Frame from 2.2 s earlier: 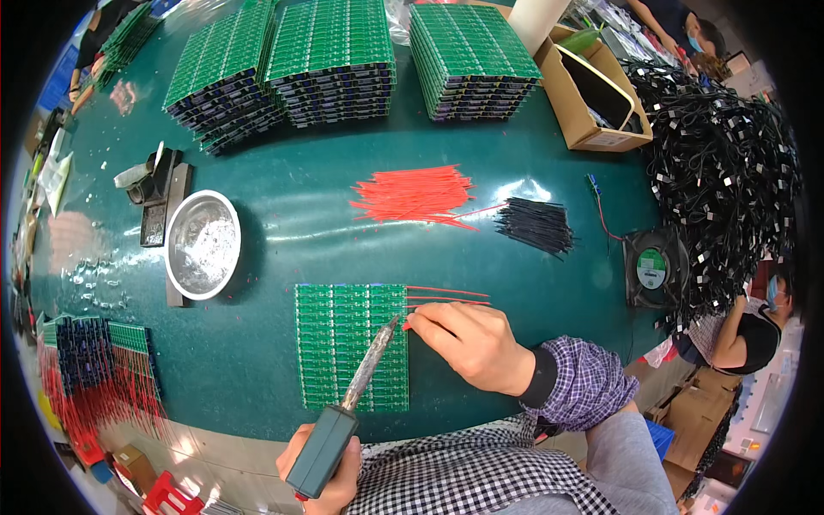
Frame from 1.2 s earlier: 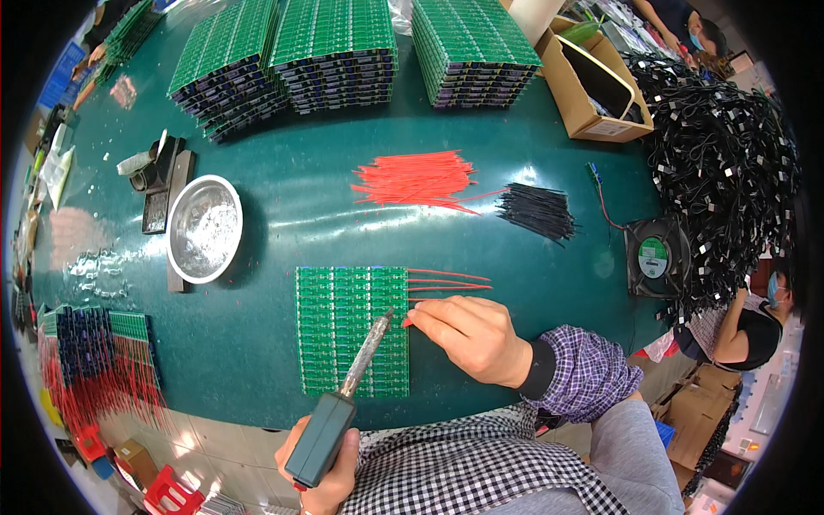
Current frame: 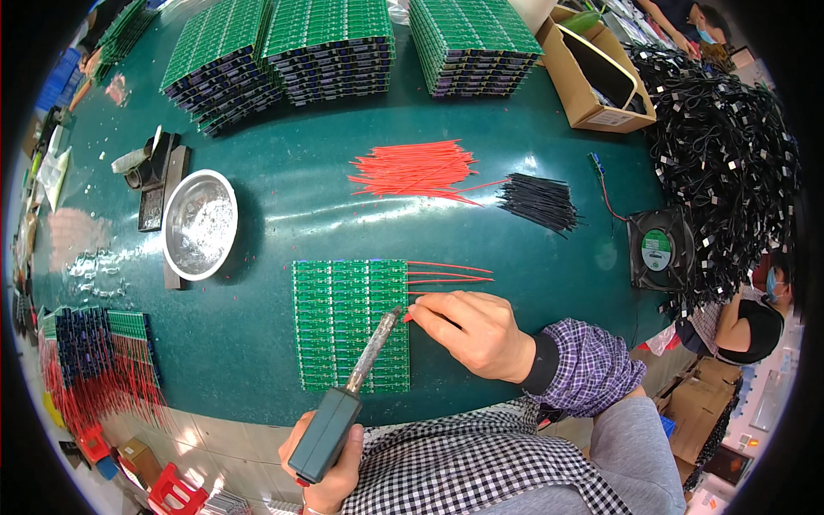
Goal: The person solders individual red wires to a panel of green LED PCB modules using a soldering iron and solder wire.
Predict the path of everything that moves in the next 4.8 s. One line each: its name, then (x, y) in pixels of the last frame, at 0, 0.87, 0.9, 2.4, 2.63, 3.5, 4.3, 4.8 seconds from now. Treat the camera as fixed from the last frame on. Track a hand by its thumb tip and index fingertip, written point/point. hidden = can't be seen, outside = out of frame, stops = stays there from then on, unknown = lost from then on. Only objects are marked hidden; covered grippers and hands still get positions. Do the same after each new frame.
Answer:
soldering gun with dark green handle: (331, 424) (322, 435) (321, 435) (328, 434) (320, 435) (326, 430) (327, 429) (318, 440)
left hand: (357, 428)/(336, 414) (337, 437)/(315, 424) (338, 437)/(316, 423) (354, 441)/(330, 422) (355, 436)/(329, 418) (342, 432)/(316, 417) (342, 431)/(322, 421) (334, 436)/(311, 425)

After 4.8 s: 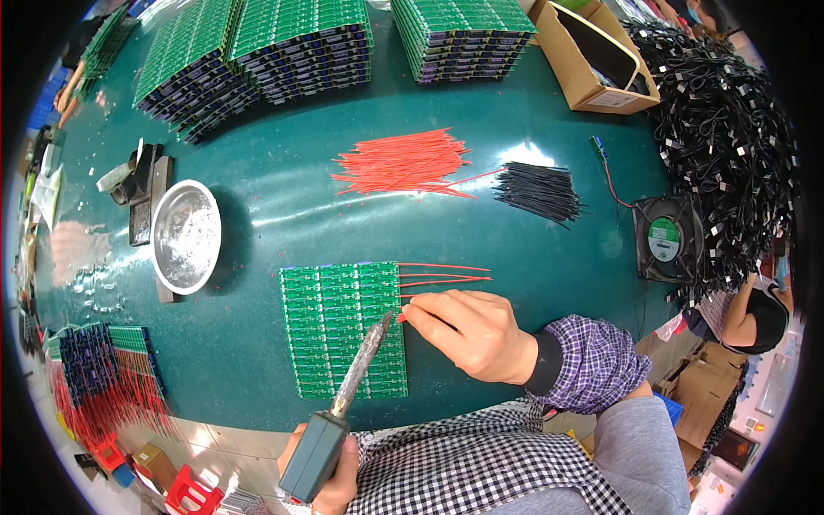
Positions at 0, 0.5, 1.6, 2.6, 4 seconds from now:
soldering gun with dark green handle: (321, 443) (322, 442) (334, 425) (184, 422) (333, 434)
left hand: (336, 438)/(313, 428) (339, 442)/(315, 428) (358, 428)/(337, 415) (220, 415)/(192, 403) (348, 438)/(328, 427)

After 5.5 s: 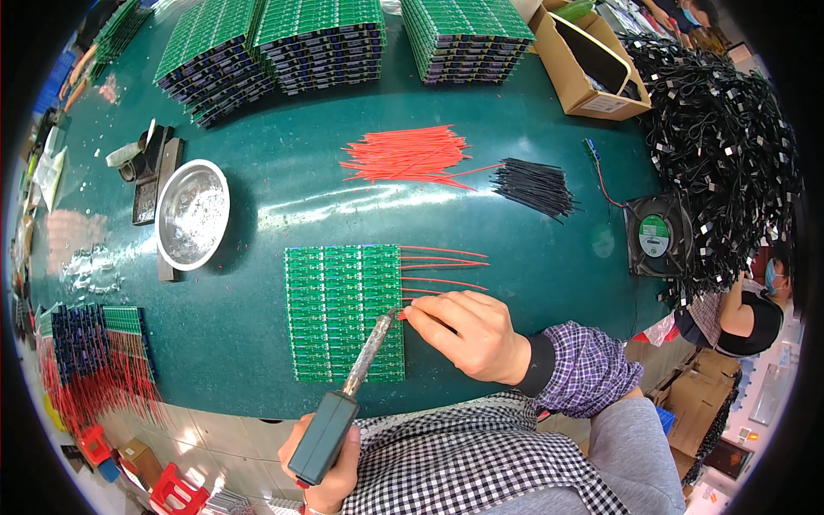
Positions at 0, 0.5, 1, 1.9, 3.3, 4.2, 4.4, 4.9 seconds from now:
soldering gun with dark green handle: (330, 426) (323, 434) (320, 435) (330, 433) (324, 438) stops
small bunch of red wires: (407, 314) (406, 314) (406, 313) (407, 322) (407, 329) (408, 328) (408, 329) (408, 338)
left hand: (352, 429)/(334, 416) (349, 435)/(330, 424) (339, 436)/(316, 423) (352, 437)/(334, 423) (349, 443)/(326, 427) (351, 443)/(339, 433) (351, 446)/(330, 433) (347, 447)/(324, 432)
right hand: (424, 326)/(416, 312) (423, 329)/(416, 310) (423, 329)/(414, 312) (427, 339)/(416, 321) (426, 344)/(417, 329) stops

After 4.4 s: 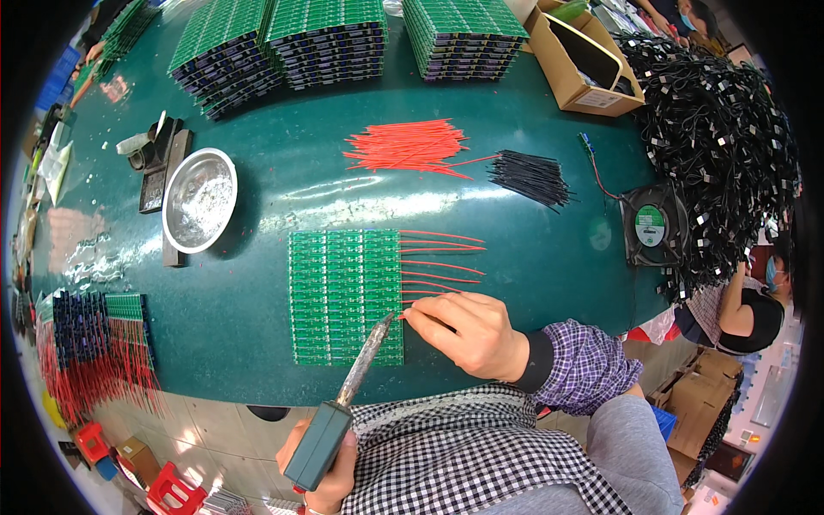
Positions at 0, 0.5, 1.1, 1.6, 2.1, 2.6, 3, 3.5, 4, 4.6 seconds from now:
small bunch of red wires: (407, 314) (407, 322) (407, 323) (406, 323) (407, 322) (409, 329) (410, 329) (409, 329) (410, 333) (411, 337)
left hand: (349, 437)/(328, 423) (345, 438)/(322, 422) (354, 435)/(337, 424) (349, 438)/(334, 430) (349, 441)/(328, 424) (348, 440)/(328, 426) (351, 442)/(338, 432) (348, 444)/(333, 436) (349, 442)/(331, 431) (354, 446)/(340, 437)
right hand: (425, 330)/(415, 314) (426, 330)/(416, 317) (423, 338)/(415, 326) (426, 337)/(417, 325) (419, 334)/(416, 325) (423, 344)/(417, 336) (428, 346)/(420, 333) (426, 345)/(417, 333) (424, 343)/(416, 336) (423, 345)/(416, 341)

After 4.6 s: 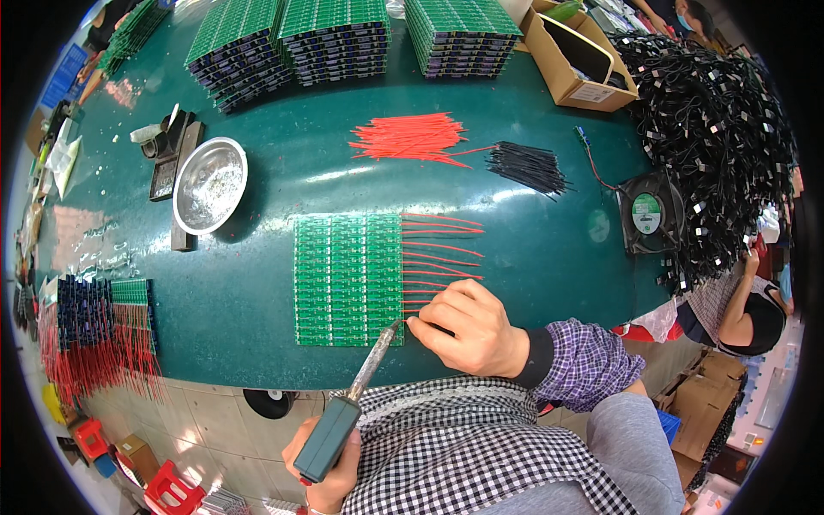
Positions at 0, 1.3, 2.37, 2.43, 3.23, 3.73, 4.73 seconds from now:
soldering gun with dark green handle: (333, 429) (173, 397) (318, 420) (321, 419) (327, 421) (302, 425) (267, 398)
left hand: (353, 433)/(339, 424) (205, 385)/(167, 370) (341, 433)/(317, 413) (345, 432)/(325, 414) (350, 430)/(334, 418) (326, 431)/(304, 414) (303, 411)/(270, 387)

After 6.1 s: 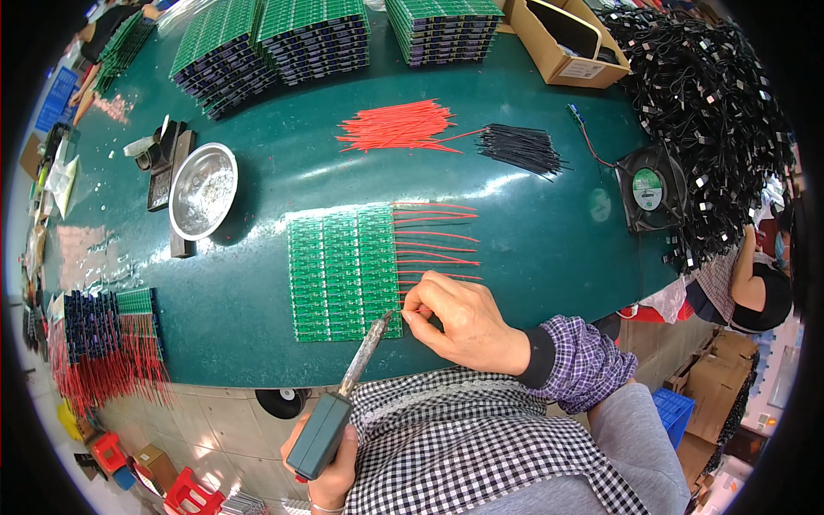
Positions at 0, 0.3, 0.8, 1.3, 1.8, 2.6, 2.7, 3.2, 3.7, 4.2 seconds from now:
soldering gun with dark green handle: (324, 425) (323, 426) (322, 414) (313, 409) (307, 423) (332, 431) (336, 429) (340, 429) (332, 437) (335, 430)
small bunch of red wires: hidden (409, 310) (427, 309) (439, 312) (439, 312) hidden hidden hidden hidden hidden
single red wire: hidden hidden hidden hidden (381, 139) (417, 320) stops
left hand: (349, 428)/(329, 416) (347, 432)/(331, 422) (348, 415)/(324, 396) (333, 414)/(306, 396) (330, 425)/(303, 408) (353, 437)/(340, 428) stops

